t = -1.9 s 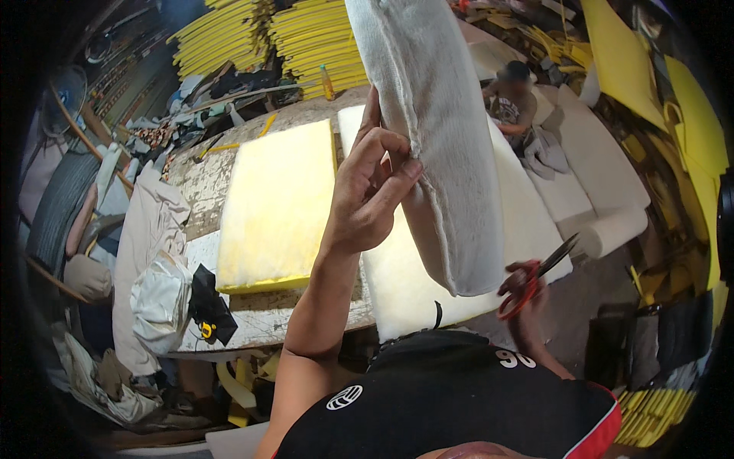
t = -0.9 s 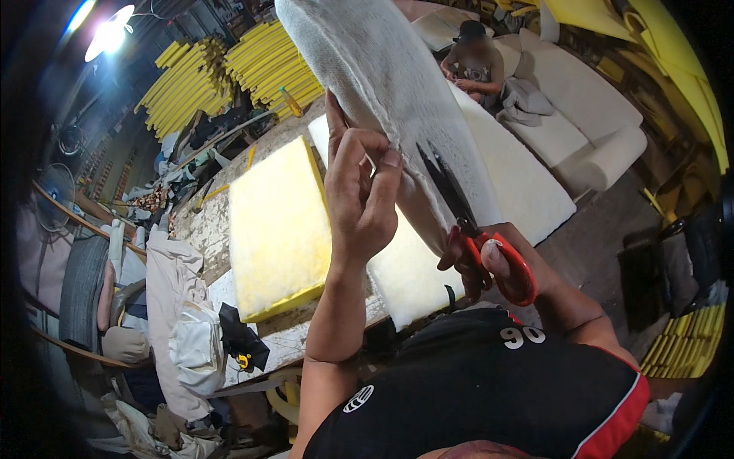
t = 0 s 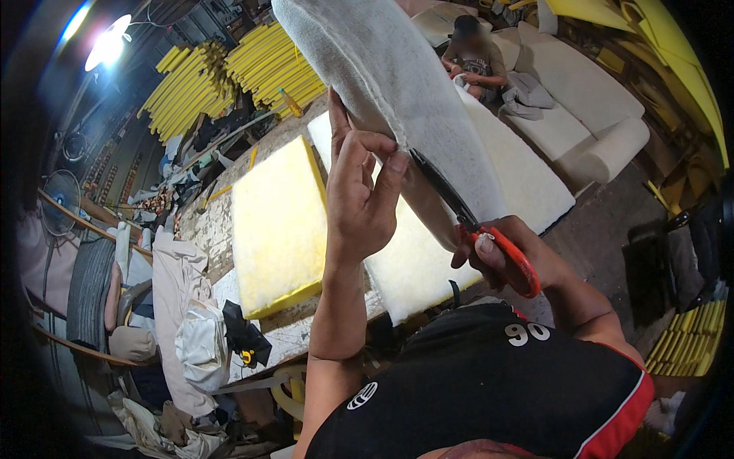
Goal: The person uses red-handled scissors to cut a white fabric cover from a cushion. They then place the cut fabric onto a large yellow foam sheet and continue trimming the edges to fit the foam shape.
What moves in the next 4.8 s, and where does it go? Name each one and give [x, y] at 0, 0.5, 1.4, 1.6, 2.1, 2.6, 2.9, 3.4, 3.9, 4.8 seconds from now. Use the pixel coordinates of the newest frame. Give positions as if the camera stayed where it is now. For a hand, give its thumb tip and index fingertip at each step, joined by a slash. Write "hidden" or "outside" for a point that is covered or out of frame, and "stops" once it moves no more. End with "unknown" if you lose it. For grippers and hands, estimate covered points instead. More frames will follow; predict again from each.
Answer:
white fabric-covered cushion: [404, 115] [407, 102] [396, 113] [397, 110] [404, 107] [396, 111] [381, 128] [355, 157] [365, 131] [354, 131]
red-handled scissors: [474, 227] [489, 221] [471, 231] [477, 235] [488, 235] [482, 235] [474, 248] [480, 241] [496, 203] [495, 177]
left hand: [398, 157]/[395, 151] [412, 155]/[407, 155] [389, 154]/[384, 157] [397, 166]/[394, 166] [416, 178]/[411, 172] [399, 140]/[310, 112] [376, 155]/[293, 119] [357, 196]/[287, 163] [385, 171]/[355, 138] [390, 169]/[362, 144]
right hand: [475, 239]/[467, 266] [486, 238]/[485, 256] [479, 256]/[464, 269] [486, 248]/[463, 275] [490, 251]/[477, 274] [485, 254]/[474, 273] [482, 279]/[470, 289] [483, 276]/[473, 257] [492, 232]/[498, 231] [494, 208]/[532, 199]

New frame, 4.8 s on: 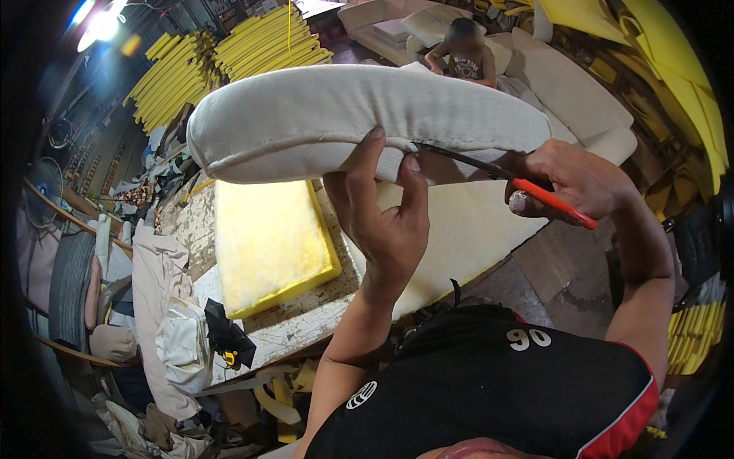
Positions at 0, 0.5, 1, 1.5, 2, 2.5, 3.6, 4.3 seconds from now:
white fabric-covered cushion: [369, 120] [356, 130] [346, 135] [346, 145] [324, 163] [329, 169] [436, 160] [460, 114]
red-handled scissors: [508, 178] [492, 175] [484, 167] [414, 70] [327, 99] [365, 87] [536, 230] [538, 236]
left hand: [403, 164]/[379, 135] [389, 170]/[362, 150] [374, 178]/[345, 157] [369, 190]/[334, 171] [339, 202]/[338, 194] [337, 227]/[330, 228] [416, 235]/[404, 228] [439, 148]/[432, 138]
right hand: [511, 208]/[540, 201] [496, 211]/[536, 193] [501, 206]/[535, 171] [419, 99]/[421, 57] [343, 123]/[346, 98] [371, 118]/[382, 99] [498, 242]/[498, 219] [549, 275]/[507, 238]

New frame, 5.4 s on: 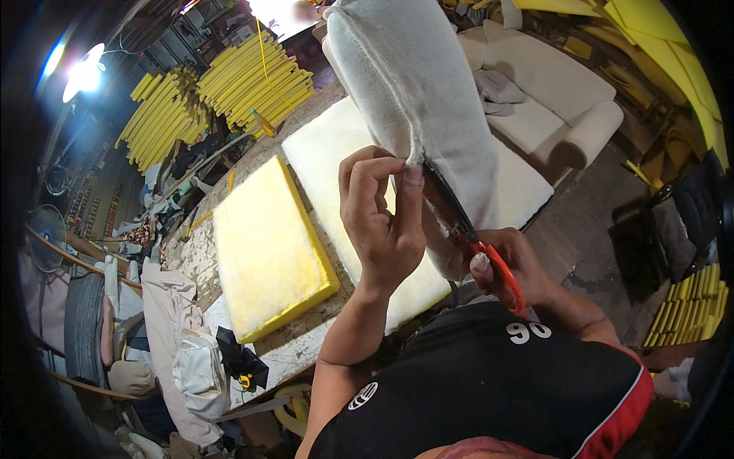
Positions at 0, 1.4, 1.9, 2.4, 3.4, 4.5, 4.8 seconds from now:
white fabric-covered cushion: [422, 126] [443, 118] [442, 115] [424, 116] [412, 110] [410, 122] [409, 125]
red-handled scissors: [473, 241] [485, 234] [477, 245] [477, 164] [501, 226] [472, 221] [466, 230]
left hand: [413, 175]/[402, 167] [435, 167]/[422, 160] [410, 169]/[406, 159] [421, 170]/[404, 166] [388, 142]/[373, 142] [389, 165]/[373, 159] [378, 171]/[363, 163]
right hand: [462, 267]/[474, 275] [472, 258]/[471, 264] [479, 272]/[477, 272] [468, 190]/[476, 152] [510, 292]/[483, 253] [462, 260]/[470, 248] [472, 260]/[463, 263]

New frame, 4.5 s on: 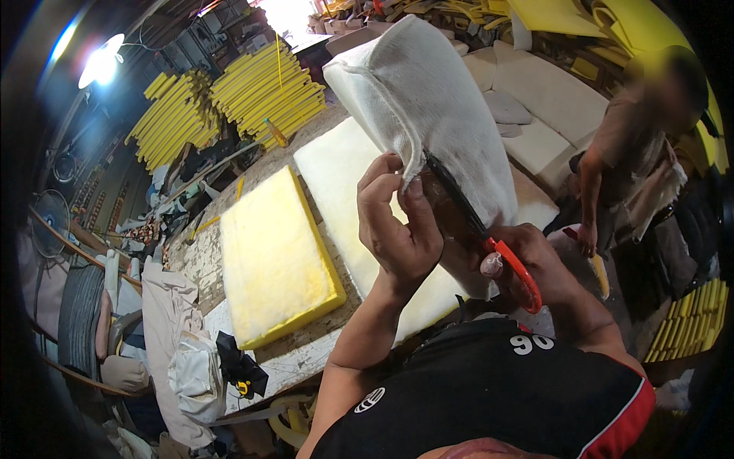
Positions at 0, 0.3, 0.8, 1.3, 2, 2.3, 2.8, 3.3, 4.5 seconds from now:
white fabric-covered cushion: [436, 143] [435, 144] [434, 148] [437, 155] [439, 139] [439, 149] [400, 163] [384, 227] [377, 228]
red-handled scissors: [486, 238] [482, 245] [486, 251] [522, 181] [559, 163] [550, 176] [540, 190] [534, 198] [418, 221]
left hand: [414, 183]/[401, 176] [404, 187]/[390, 179] [386, 191]/[378, 190] [439, 208]/[415, 204] [432, 189]/[414, 188] [448, 191]/[433, 175] [523, 185]/[506, 168] [422, 276]/[408, 269] [416, 276]/[403, 273]
right hand: [478, 272]/[483, 262] [489, 271]/[476, 276] [480, 278]/[480, 281] [492, 210]/[504, 173] [533, 178]/[540, 159] [512, 156]/[500, 153] [488, 170]/[473, 181] [531, 182]/[529, 189] [418, 230]/[421, 212]

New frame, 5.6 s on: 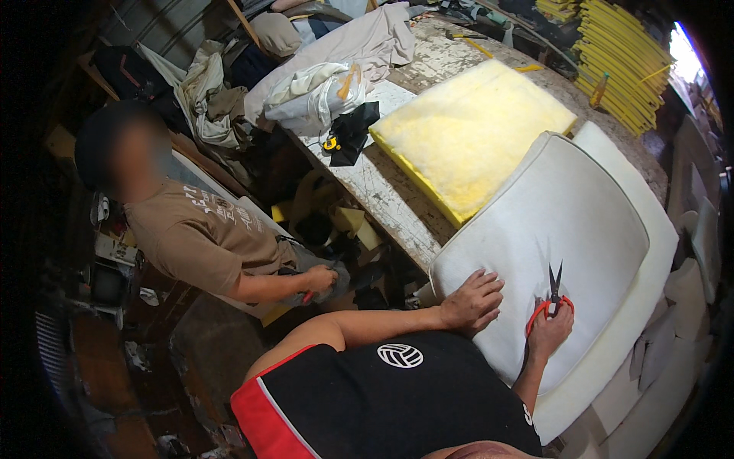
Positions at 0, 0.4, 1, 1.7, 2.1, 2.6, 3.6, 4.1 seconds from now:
white fabric-covered cushion: [544, 247] [544, 247] [539, 286] [547, 293] [579, 257] [569, 228] [555, 272] [553, 279]
red-handled scissors: [553, 298] [550, 298] [555, 395] [583, 403] [629, 386] [602, 353] [534, 390] [488, 402]
left hand: [494, 314]/[500, 299] [486, 308]/[492, 299] [487, 317]/[492, 308] [490, 336]/[505, 329] [503, 322]/[506, 297] [512, 276]/[495, 269] [538, 372]/[540, 366] [533, 367]/[537, 359]
right hand: [547, 304]/[565, 301] [542, 303]/[559, 300] [554, 384]/[549, 386] [585, 395]/[579, 386] [616, 368]/[629, 343] [568, 324]/[604, 305] [536, 379]/[526, 378] [507, 405]/[477, 392]

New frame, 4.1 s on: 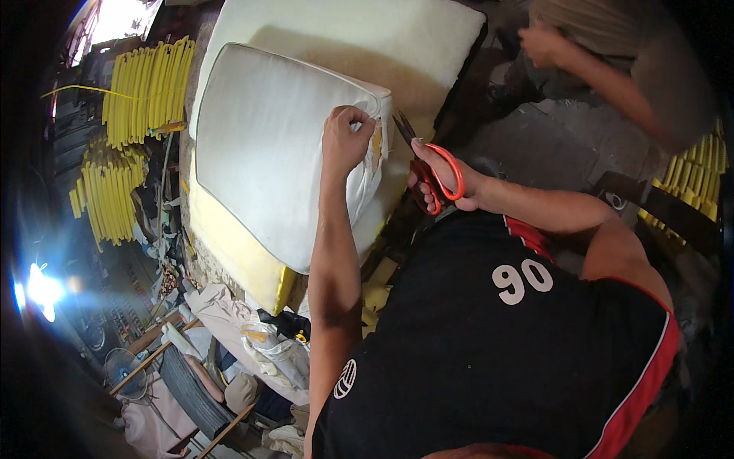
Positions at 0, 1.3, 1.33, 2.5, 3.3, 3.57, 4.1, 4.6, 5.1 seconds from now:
red-handled scissors: [424, 164] [399, 164] [399, 164] [399, 156] [398, 150] [399, 147] [415, 134] [399, 99] [323, 126]
left hand: [370, 121]/[363, 119] [368, 118]/[362, 115] [368, 118]/[362, 115] [358, 114]/[352, 115] [357, 114]/[352, 116] [358, 114]/[352, 114] [352, 115]/[349, 115] [357, 208]/[331, 195] [312, 232]/[304, 236]
right hand: [416, 139]/[418, 183] [396, 140]/[388, 179] [396, 140]/[388, 179] [393, 134]/[388, 171] [390, 134]/[391, 168] [389, 134]/[392, 169] [401, 134]/[409, 157] [387, 115]/[396, 107] [330, 131]/[331, 110]

